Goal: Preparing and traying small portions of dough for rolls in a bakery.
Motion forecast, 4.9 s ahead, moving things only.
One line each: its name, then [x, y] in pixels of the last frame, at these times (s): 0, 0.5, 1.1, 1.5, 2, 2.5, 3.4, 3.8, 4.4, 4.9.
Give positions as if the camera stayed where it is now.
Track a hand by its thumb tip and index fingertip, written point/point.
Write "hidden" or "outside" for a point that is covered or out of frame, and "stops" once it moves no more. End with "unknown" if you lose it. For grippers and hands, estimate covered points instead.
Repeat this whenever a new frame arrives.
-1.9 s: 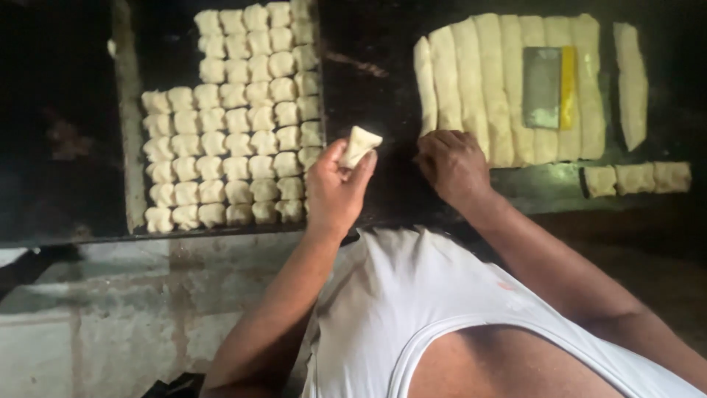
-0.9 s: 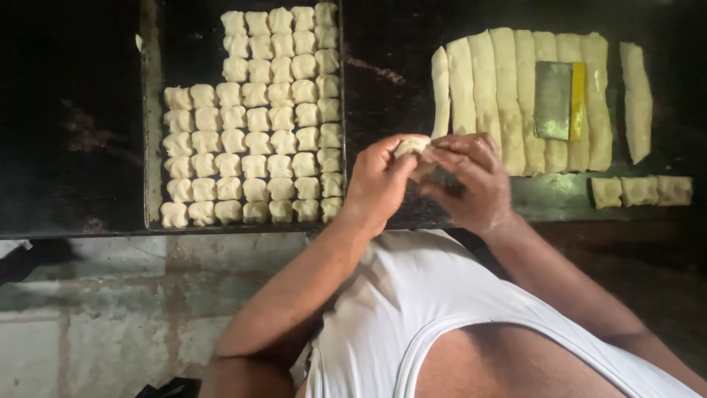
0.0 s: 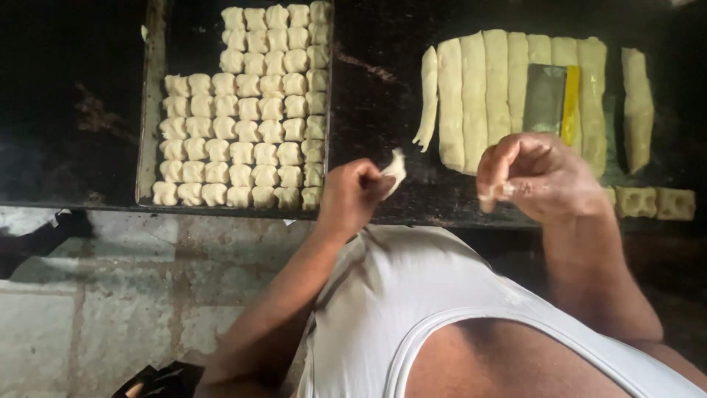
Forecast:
small dough piece: [393, 174] [419, 173] [413, 165] [403, 174] [379, 176] [232, 62] [231, 80] [222, 75] [206, 66] [206, 66]
small dough piece: [675, 203] [675, 203] [675, 203] [675, 203] [675, 203] hidden hidden [651, 187] [461, 199] [346, 134]
left hand: [397, 181]/[387, 184] [417, 190]/[400, 153] [411, 169]/[413, 150] [381, 172]/[351, 124] [216, 160]/[208, 144] [183, 128]/[164, 107] [222, 76]/[230, 65] unknown
right hand: [509, 191]/[498, 181] [415, 161]/[413, 157] [434, 190]/[437, 187] [401, 189]/[397, 167] [370, 180]/[366, 162] [219, 77]/[215, 56] [528, 154]/[530, 151] [647, 170]/[645, 155] [490, 201]/[490, 191] [419, 162]/[416, 158]

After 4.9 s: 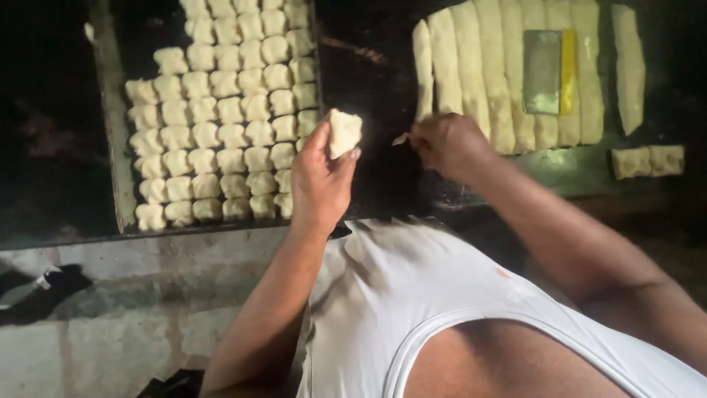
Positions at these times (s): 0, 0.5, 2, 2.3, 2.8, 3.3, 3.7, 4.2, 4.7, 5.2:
small dough piece: [344, 133] [407, 143] [412, 143] [407, 150] [367, 179] [180, 103] [123, 84] stops
small dough piece: [666, 160] [666, 160] [666, 160] [666, 160] [666, 160] hidden hidden hidden [665, 171] [475, 201]
left hand: [354, 148]/[345, 117] [415, 160]/[413, 152] [411, 152]/[414, 130] [401, 166]/[400, 144] [261, 170]/[240, 141] [178, 215]/[156, 196] [171, 215]/[151, 197] [228, 86]/[206, 68] [333, 138]/[328, 109] [466, 211]/[466, 169]
right hand: [419, 155]/[416, 151] [414, 138]/[417, 121] [433, 174]/[430, 161] [411, 160]/[400, 140] [385, 176]/[375, 156] [201, 90]/[199, 77] [194, 63]/[184, 32] [493, 130]/[488, 116] [676, 160]/[671, 140] [489, 207]/[490, 181]

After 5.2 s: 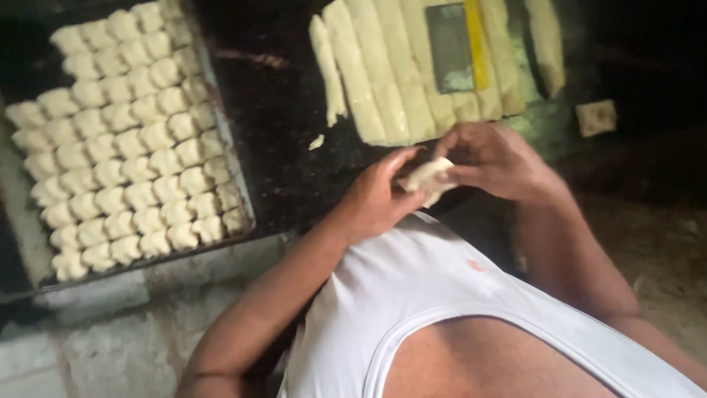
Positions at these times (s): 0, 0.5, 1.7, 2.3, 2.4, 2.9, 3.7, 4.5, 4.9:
small dough piece: [429, 179] [359, 169] [353, 162] [338, 164] [333, 171] [314, 160] [321, 149] [80, 101] [123, 64]
left hand: [421, 191]/[414, 148] [356, 165]/[354, 151] [349, 179]/[327, 154] [345, 160]/[342, 144] [333, 157]/[330, 140] [316, 158]/[315, 141] [261, 180]/[211, 144] [151, 270]/[123, 254] [141, 286]/[122, 275]
right hand: [444, 182]/[440, 156] [385, 182]/[374, 174] [360, 146]/[362, 134] [363, 197]/[363, 196] [383, 216]/[382, 213] [353, 191]/[341, 147] [340, 119]/[327, 112] [110, 93]/[101, 64] [137, 64]/[123, 49]

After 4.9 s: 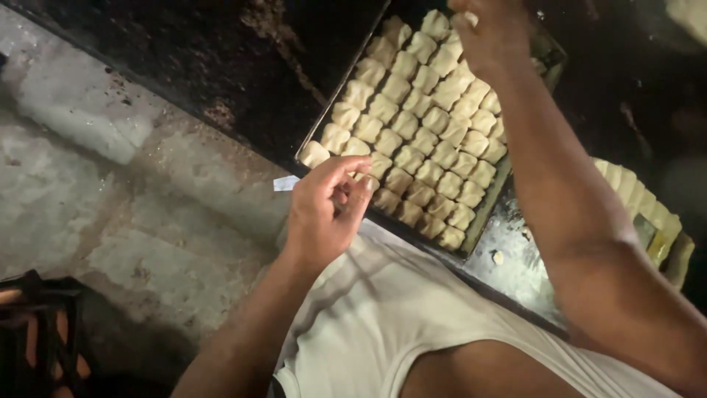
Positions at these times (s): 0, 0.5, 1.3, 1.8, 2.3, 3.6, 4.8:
small dough piece: [467, 19] [414, 25] [423, 7] outside stops
small dough piece: hidden hidden [647, 355] [601, 306] [586, 273] [574, 256] [571, 232]
left hand: [371, 181]/[369, 159] [376, 186]/[375, 169] [531, 239]/[541, 230] [575, 302]/[584, 280] [558, 258]/[559, 247] [526, 255]/[534, 232] [532, 213]/[532, 203]
right hand: [455, 22]/[457, 5] [420, 13]/[425, 2] [654, 358]/[662, 350] [588, 305]/[595, 289] [547, 287]/[565, 280] [547, 238]/[554, 233] [521, 249]/[539, 246]

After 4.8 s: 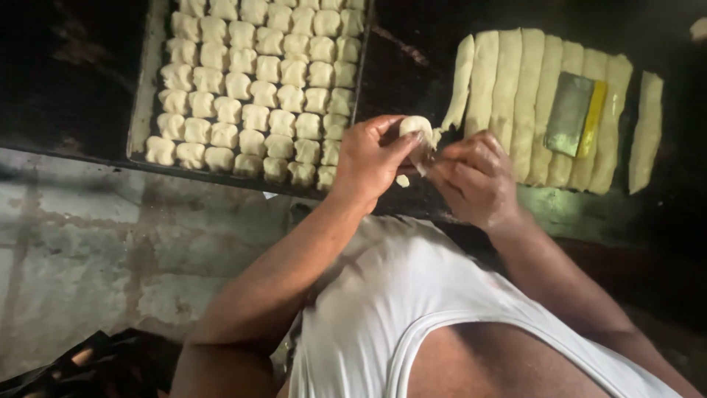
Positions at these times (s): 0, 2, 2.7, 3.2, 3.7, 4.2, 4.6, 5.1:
small dough piece: [418, 139] hidden outside stops
long dough strip: [612, 125] [612, 125] [627, 125] [615, 183] [597, 221] [587, 216] stops
left hand: [419, 133]/[423, 123] [205, 178]/[191, 159] [352, 161]/[355, 145] [556, 210]/[583, 171] [524, 199]/[522, 197] [492, 196]/[486, 196] [501, 208]/[494, 195] [510, 213]/[506, 204]

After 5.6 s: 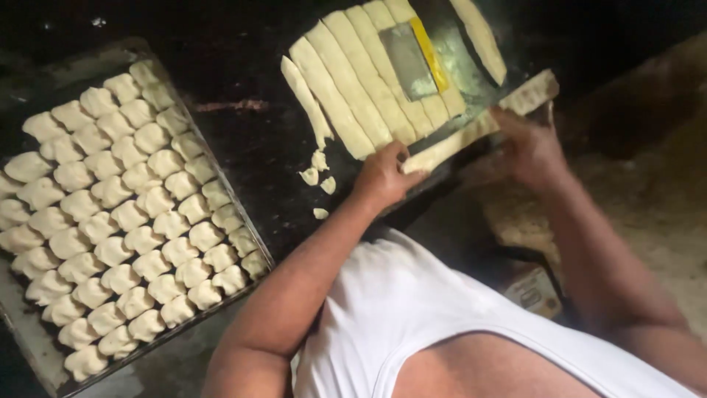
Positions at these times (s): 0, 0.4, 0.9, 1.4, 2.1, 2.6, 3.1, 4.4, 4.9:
long dough strip: [477, 128] [474, 131] [468, 146] [463, 151] [476, 143] [497, 137] [497, 137] hidden hidden
yellow-handled metal dough scraper: [413, 59] [413, 59] [413, 59] [413, 59] [452, 145] [466, 161] [502, 135] [595, 35] [391, 75]
small dough piece: hidden hidden hidden hidden hidden hidden hidden [372, 194] [348, 205]
left hand: [427, 171]/[408, 159] [426, 171]/[413, 155] [401, 188]/[394, 187] [381, 199]/[378, 191] [386, 194]/[384, 187] [388, 190]/[383, 189] [392, 192]/[385, 183] [370, 203]/[362, 200] [346, 215]/[322, 190]
right hand: [484, 167]/[488, 117] [461, 178]/[447, 146] [444, 208]/[415, 181] [420, 228]/[396, 203] [441, 136]/[449, 115] [457, 161]/[467, 147] [508, 133]/[521, 125] [597, 22]/[606, 19] [412, 63]/[420, 47]

